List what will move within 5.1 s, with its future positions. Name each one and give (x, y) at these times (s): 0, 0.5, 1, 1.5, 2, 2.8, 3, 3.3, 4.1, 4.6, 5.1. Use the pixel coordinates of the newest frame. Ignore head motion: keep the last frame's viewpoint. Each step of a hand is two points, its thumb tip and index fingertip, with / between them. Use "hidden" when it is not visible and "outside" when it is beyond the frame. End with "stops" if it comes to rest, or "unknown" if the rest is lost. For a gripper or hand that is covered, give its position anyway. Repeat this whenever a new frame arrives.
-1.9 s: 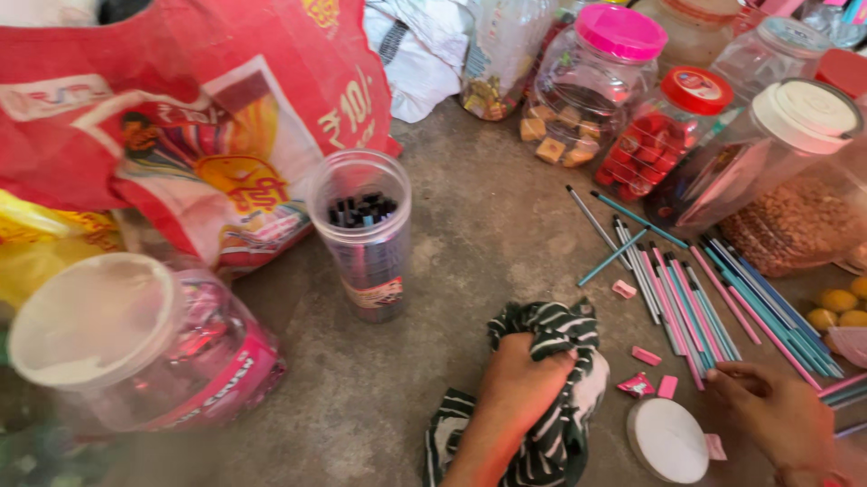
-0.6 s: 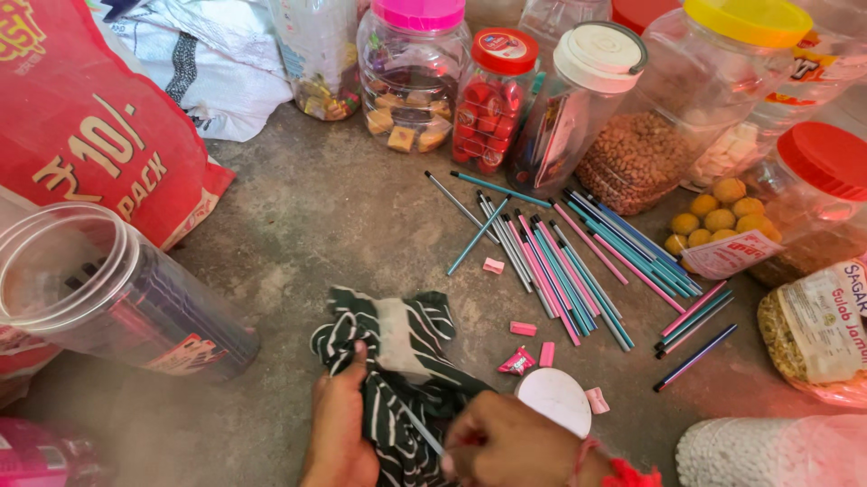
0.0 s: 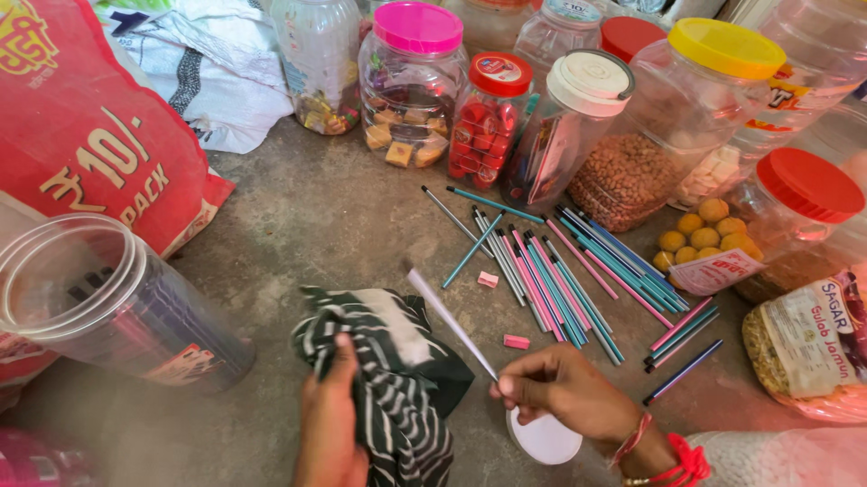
dark striped cloth: (390, 379) (402, 381) (417, 381) (391, 386) (366, 350) (373, 393) (378, 416) (381, 358) (403, 375) (402, 377) (385, 387)
grey pen: (458, 329) (398, 340) (488, 352) (524, 273) (385, 219) (4, 261) (18, 260) hidden hidden hidden hidden
pink pen: (535, 281) (535, 281) hidden hidden hidden hidden hidden hidden (517, 288) (516, 271) (427, 448)
left hand: (345, 337)/(369, 345) (403, 356)/(415, 367) (455, 402)/(457, 396) (385, 338)/(396, 336) (290, 318)/(355, 296) (308, 325)/(364, 305) (318, 329)/(373, 295) (320, 328)/(373, 314) (353, 348)/(398, 337) (346, 342)/(389, 332) (356, 350)/(380, 352)
right hand: (503, 384)/(499, 398) (475, 353)/(465, 353) (528, 321)/(512, 319) (589, 298)/(579, 290) (479, 238)/(478, 222) (14, 213)/(23, 194) outside (350, 284)/(358, 254) (535, 340)/(543, 325) (513, 305)/(508, 308) (450, 476)/(468, 472)

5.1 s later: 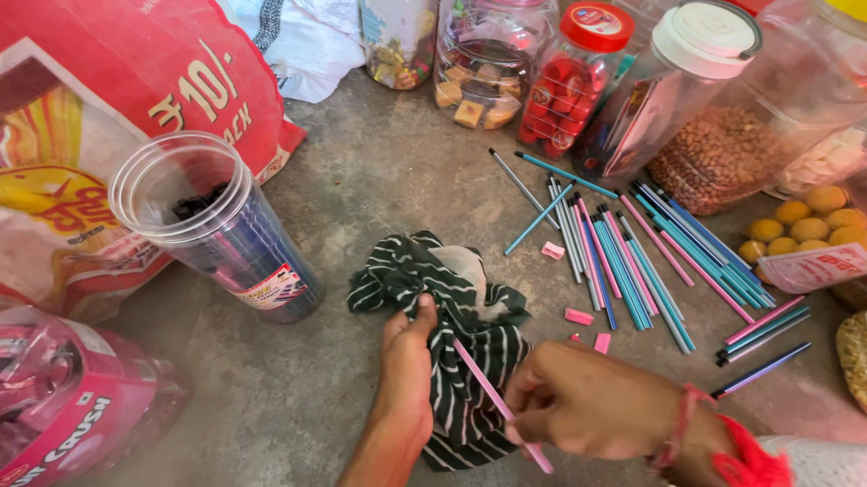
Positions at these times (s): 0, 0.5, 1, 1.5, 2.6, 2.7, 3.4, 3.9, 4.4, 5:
dark striped cloth: (454, 338) (468, 335) (483, 358) (489, 356) (496, 371) (496, 368) (475, 366) (470, 356) (479, 370) (484, 375)
pink pen: (499, 402) (504, 367) (523, 311) (552, 318) (557, 299) (554, 300) (634, 210) (195, 51) (228, 238) (228, 238)
left hand: (428, 298)/(450, 304) (467, 297)/(488, 312) (507, 325)/(523, 336) (519, 338)/(525, 361) (517, 333)/(525, 350) (512, 332)/(521, 348) (494, 322)/(506, 328) (485, 317)/(497, 315) (489, 327)/(503, 323) (481, 317)/(499, 327)
right hand: (519, 433)/(535, 432) (491, 379)/(487, 380) (540, 289)/(537, 269) (581, 272)/(573, 273) (592, 266)/(586, 256) (589, 268)/(577, 263) (734, 220)/(737, 219) outside (457, 228)/(465, 215) (605, 322)/(620, 316)

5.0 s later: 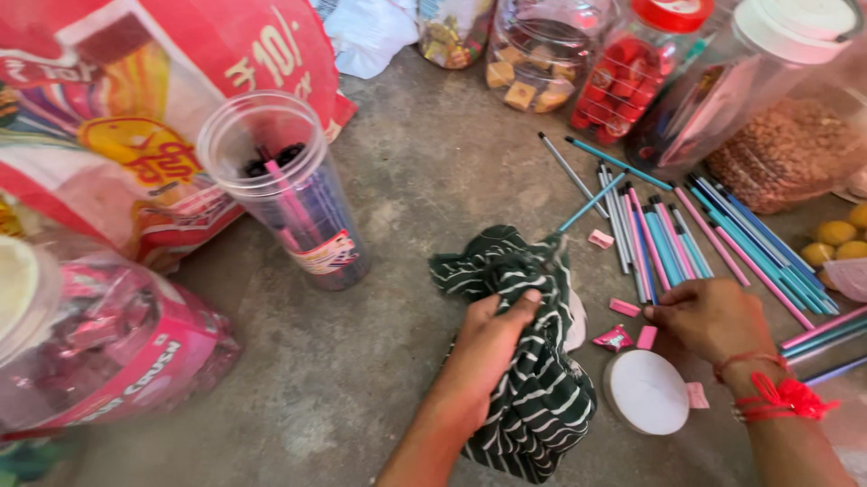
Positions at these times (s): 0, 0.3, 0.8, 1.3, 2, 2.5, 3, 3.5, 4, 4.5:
dark striped cloth: (531, 352) (545, 347) (517, 340) (520, 324) (543, 320) (545, 313) (535, 307) (491, 345) (520, 305) (535, 326)
blue pen: (641, 254) (643, 228) (541, 351) (513, 250) (599, 314) (646, 297) (682, 184) (298, 74) (319, 167) hidden
left hand: (532, 294)/(549, 306) (526, 289)/(546, 300) (463, 262)/(488, 262) (503, 263)/(527, 265) (591, 332)/(594, 340) (579, 334)/(574, 343) (567, 320)/(553, 323) (535, 315)/(530, 327) (551, 316)/(531, 325) (550, 308)/(548, 315)
right hand: (653, 313)/(668, 309) (668, 277)/(650, 278) (600, 404)/(606, 413) (569, 356)/(559, 347) (637, 291)/(624, 279) (735, 261)/(711, 260) (825, 107)/(802, 116) outside (621, 207)/(617, 185) (649, 297)/(659, 292)

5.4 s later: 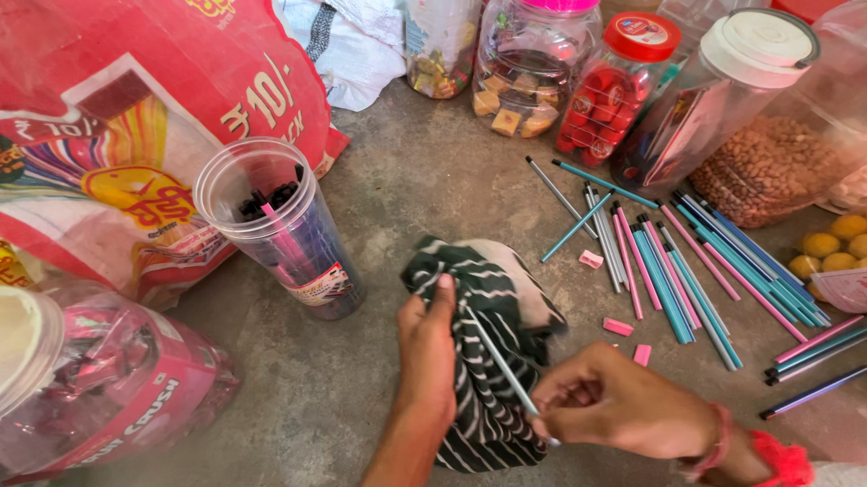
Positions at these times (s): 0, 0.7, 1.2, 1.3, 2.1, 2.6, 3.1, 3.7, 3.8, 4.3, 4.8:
dark striped cloth: (488, 345) (506, 350) (529, 346) (529, 345) (510, 343) (512, 337) (502, 365) (510, 337) stops
grey pen: (508, 372) (507, 330) (582, 330) (584, 330) (646, 276) (640, 171) (200, 176) hidden hidden hidden hidden
pink pen: (627, 264) (627, 264) (627, 264) (627, 264) (627, 264) (627, 264) (627, 264) (627, 264) (627, 264) (634, 251) (501, 263)
left hand: (447, 276)/(470, 281) (509, 297)/(527, 311) (572, 347)/(581, 363) (567, 350)/(576, 365) (481, 287)/(502, 302) (477, 283)/(491, 283) (488, 288)/(505, 284) (481, 294)/(503, 295) (485, 295)/(507, 296) (485, 293)/(508, 300) (530, 313)/(551, 327)
right hand: (545, 429)/(544, 432) (561, 385)/(553, 386) (610, 314)/(594, 306) (611, 315)/(598, 307) (753, 271)/(745, 264) (794, 164)/(799, 159) (147, 28)/(165, 18) (622, 304)/(631, 293) (648, 317)/(654, 312) (653, 303)/(654, 314) (546, 372)/(532, 377)

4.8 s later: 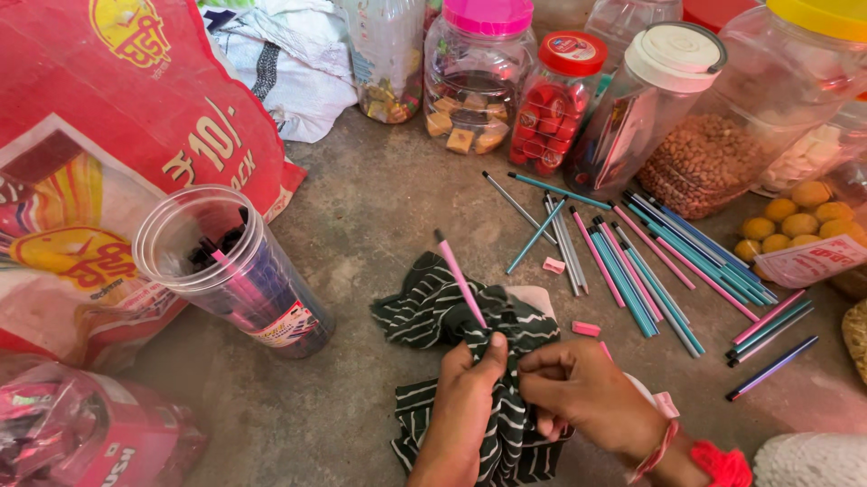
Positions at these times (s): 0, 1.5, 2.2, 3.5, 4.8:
dark striped cloth: (488, 352) (491, 354) (483, 377) (439, 370) (447, 370)
pink pen: (463, 287) (547, 331) (648, 249) (204, 253) (244, 239)
left hand: (499, 330)/(521, 340) (538, 361)/(532, 371) (477, 323)/(479, 336) (398, 324)/(427, 304) (401, 335)/(430, 314)
right hand: (521, 384)/(509, 390) (578, 315)/(573, 306) (740, 265)/(727, 266) (97, 170)/(141, 162) (536, 261)/(551, 255)

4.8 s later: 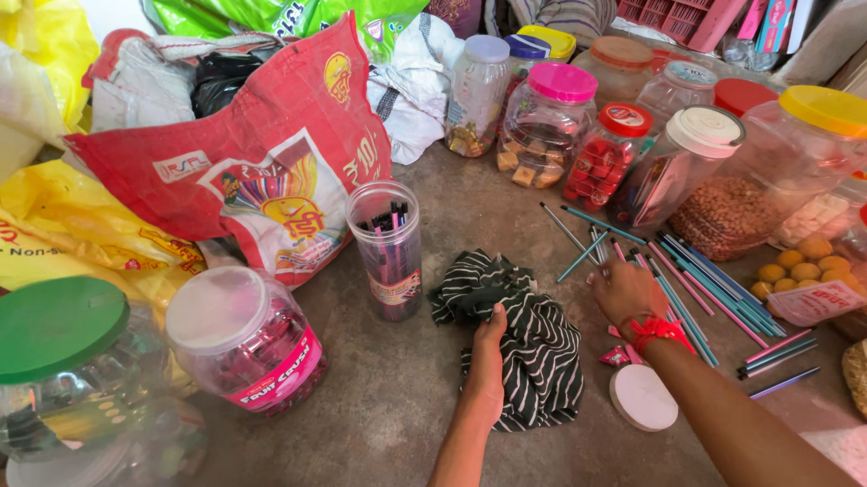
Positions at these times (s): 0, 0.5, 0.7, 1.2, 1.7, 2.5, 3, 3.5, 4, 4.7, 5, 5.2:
dark striped cloth: (522, 338) (522, 331) (526, 331) (509, 322) (524, 325) (531, 345) (539, 330) (536, 347) (509, 324) (505, 346) (509, 332) (511, 318)
grey pen: hidden (620, 262) (593, 277) (527, 393) (514, 288) (583, 328) (563, 331) (682, 286) (526, 194) hidden hidden hidden
left hand: (495, 305)/(507, 300) (495, 303)/(508, 305) (502, 304)/(504, 307) (483, 294)/(494, 296) (522, 293)/(519, 313) (563, 346)/(544, 352) (560, 315)/(554, 326) (540, 310)/(518, 337) (480, 281)/(491, 277) (491, 293)/(503, 282) (490, 287)/(499, 282) (496, 284)/(504, 272)
right hand: (590, 271)/(600, 269) (622, 291)/(634, 291) (608, 315)/(610, 310) (544, 408)/(541, 411) (552, 354)/(550, 346) (618, 314)/(607, 321) (584, 329)/(577, 336) (739, 291)/(730, 294) (565, 171)/(605, 151) (378, 208)/(382, 205) (499, 219)/(497, 210) (595, 269)/(600, 259)

